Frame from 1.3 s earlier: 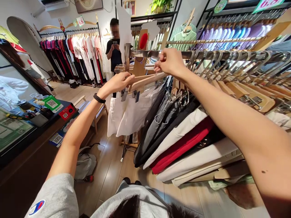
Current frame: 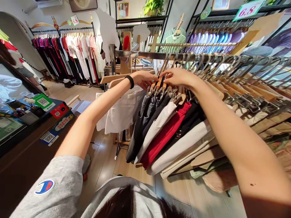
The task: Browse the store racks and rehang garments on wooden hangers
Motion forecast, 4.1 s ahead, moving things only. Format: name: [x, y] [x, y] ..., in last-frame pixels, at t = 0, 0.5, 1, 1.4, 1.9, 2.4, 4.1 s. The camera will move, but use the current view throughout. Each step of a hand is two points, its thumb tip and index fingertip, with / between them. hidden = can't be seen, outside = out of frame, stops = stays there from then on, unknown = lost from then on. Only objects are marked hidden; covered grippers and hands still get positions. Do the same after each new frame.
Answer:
black denim shorts on wooden hanger: [138, 124] [135, 111] [131, 110] [119, 123] stops
dark gray denim shorts on wooden hanger: [143, 120] [143, 120] [143, 120] [142, 121] [137, 112] [134, 111] [134, 111]
blue denim shorts on wooden hanger: [151, 109] [151, 109] [151, 109] [151, 109] [151, 109] [152, 104] [134, 118]
black shorts on wooden hanger: [152, 122] [152, 122] [152, 122] [152, 122] [152, 122] [152, 122] [148, 116]
left hand: [158, 81]/[157, 85] [144, 78]/[140, 80] [143, 77]/[140, 77] [161, 85]/[156, 87] [140, 82]/[141, 79] [155, 79]/[160, 69] [170, 80]/[166, 76]
right hand: [165, 81]/[159, 78] [169, 80]/[158, 78] [168, 80]/[159, 78] [164, 82]/[162, 79] [166, 82]/[163, 80] [165, 83]/[163, 81] [173, 85]/[168, 75]

